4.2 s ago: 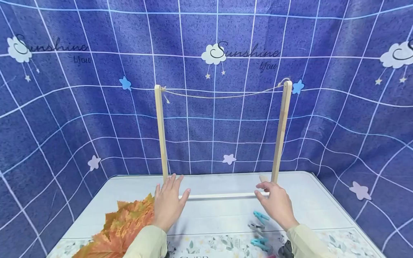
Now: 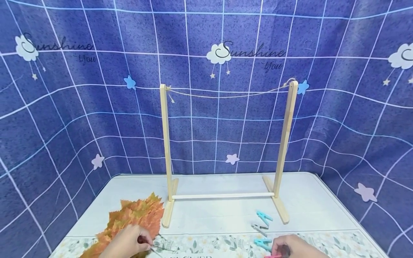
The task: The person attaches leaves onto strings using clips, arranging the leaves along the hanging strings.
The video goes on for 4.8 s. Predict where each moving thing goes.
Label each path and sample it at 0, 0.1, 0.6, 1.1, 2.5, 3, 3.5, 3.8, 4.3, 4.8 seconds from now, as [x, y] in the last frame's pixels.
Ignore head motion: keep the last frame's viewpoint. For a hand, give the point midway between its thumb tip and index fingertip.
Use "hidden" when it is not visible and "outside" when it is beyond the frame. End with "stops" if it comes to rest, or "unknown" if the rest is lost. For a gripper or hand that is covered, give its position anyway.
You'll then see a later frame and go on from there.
red clothespin: [273, 255] [273, 255] [269, 237] [266, 221] [254, 188] [250, 174] [241, 163] [235, 154] [225, 138] [215, 119]
orange maple leaf: [139, 221] [138, 221] [138, 222] [140, 229] [172, 216] [181, 204] [191, 189] [192, 184] [191, 174] [188, 164]
left hand: [147, 247] [147, 246] [150, 234] [156, 218] [175, 183] [182, 174] [184, 167] [186, 160] [185, 150] [185, 138]
right hand: outside [271, 257] [267, 241] [263, 220] [250, 184] [245, 173] [238, 163] [232, 154] [221, 138] [211, 118]

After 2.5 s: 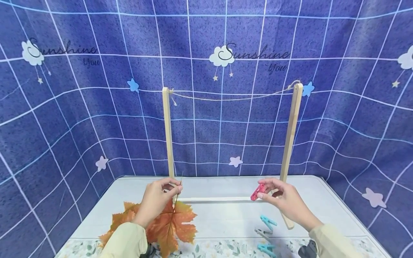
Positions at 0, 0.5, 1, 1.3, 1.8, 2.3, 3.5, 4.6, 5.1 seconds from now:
red clothespin: [257, 192] [253, 178] [244, 167] [238, 158] [228, 141] [217, 122] [199, 94] stops
orange maple leaf: [172, 224] [182, 211] [191, 198] [192, 193] [192, 183] [190, 172] [195, 148] [194, 143] [194, 142]
left hand: [178, 186] [184, 178] [187, 170] [188, 163] [188, 153] [188, 141] [190, 117] [188, 112] [189, 113]
right hand: [254, 188] [249, 176] [241, 166] [234, 158] [224, 142] [214, 121] [194, 92] [191, 91] [191, 91]

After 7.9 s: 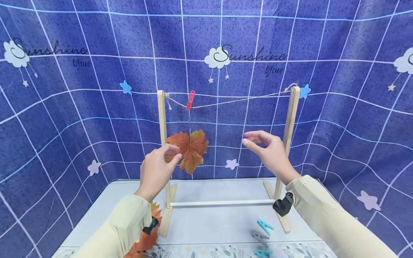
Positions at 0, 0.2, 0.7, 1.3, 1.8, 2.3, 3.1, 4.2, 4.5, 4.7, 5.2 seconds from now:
light blue clothespin: [263, 253] [263, 253] [263, 253] [263, 253] [263, 253] [263, 253] [263, 253] [264, 253] [266, 251] [266, 249] [263, 238]
left hand: [176, 153] [171, 160] [159, 178] [153, 199] [154, 215] [154, 231] [160, 256] outside [161, 256] [162, 254] [162, 250]
right hand: [240, 138] [245, 144] [255, 162] [265, 180] [268, 195] [268, 212] [267, 237] [263, 255] [264, 253] [266, 251] [260, 236]

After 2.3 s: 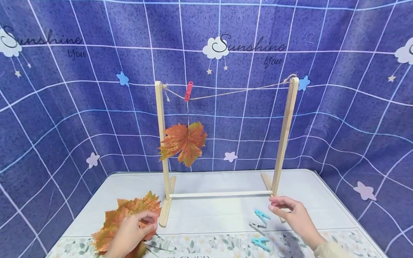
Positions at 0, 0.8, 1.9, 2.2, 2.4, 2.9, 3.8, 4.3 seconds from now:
light blue clothespin: [261, 243] [261, 243] [260, 242] [263, 241] [263, 239] [260, 228] [255, 218] [253, 212]
left hand: [154, 222] [160, 246] [160, 250] [161, 246] [161, 244] [161, 240] [161, 227] [159, 216]
right hand: [265, 203] [264, 227] [260, 244] [261, 242] [263, 240] [258, 227] [253, 215] [251, 210]

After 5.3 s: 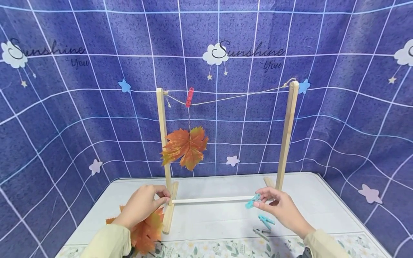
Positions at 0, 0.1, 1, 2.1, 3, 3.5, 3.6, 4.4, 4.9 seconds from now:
light blue clothespin: [253, 201] [253, 199] [247, 175] [240, 144] [233, 112] [230, 102] [229, 102] [220, 97] [218, 100]
orange maple leaf: [144, 229] [148, 227] [177, 214] [197, 192] [206, 171] [213, 159] [214, 159] [219, 149] [219, 147]
left hand: [165, 200] [167, 197] [188, 179] [203, 158] [208, 134] [214, 122] [214, 121] [214, 111] [214, 110]
right hand: [251, 198] [251, 195] [246, 172] [239, 142] [231, 109] [227, 98] [226, 97] [215, 92] [213, 95]

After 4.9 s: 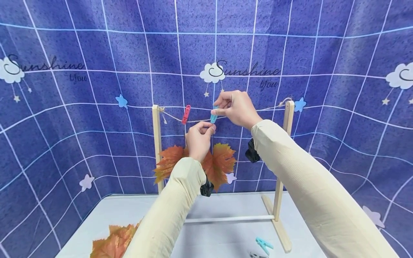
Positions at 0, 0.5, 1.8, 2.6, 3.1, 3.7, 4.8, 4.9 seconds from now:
orange maple leaf: [215, 163] [213, 157] [214, 164] [210, 156] [214, 162] stops
left hand: [210, 126] [210, 126] [209, 127] [208, 125] [210, 127] [204, 133] [195, 150] [193, 153]
right hand: [209, 110] [208, 109] [210, 111] [210, 110] [211, 109] [229, 118] [253, 156] [255, 160]

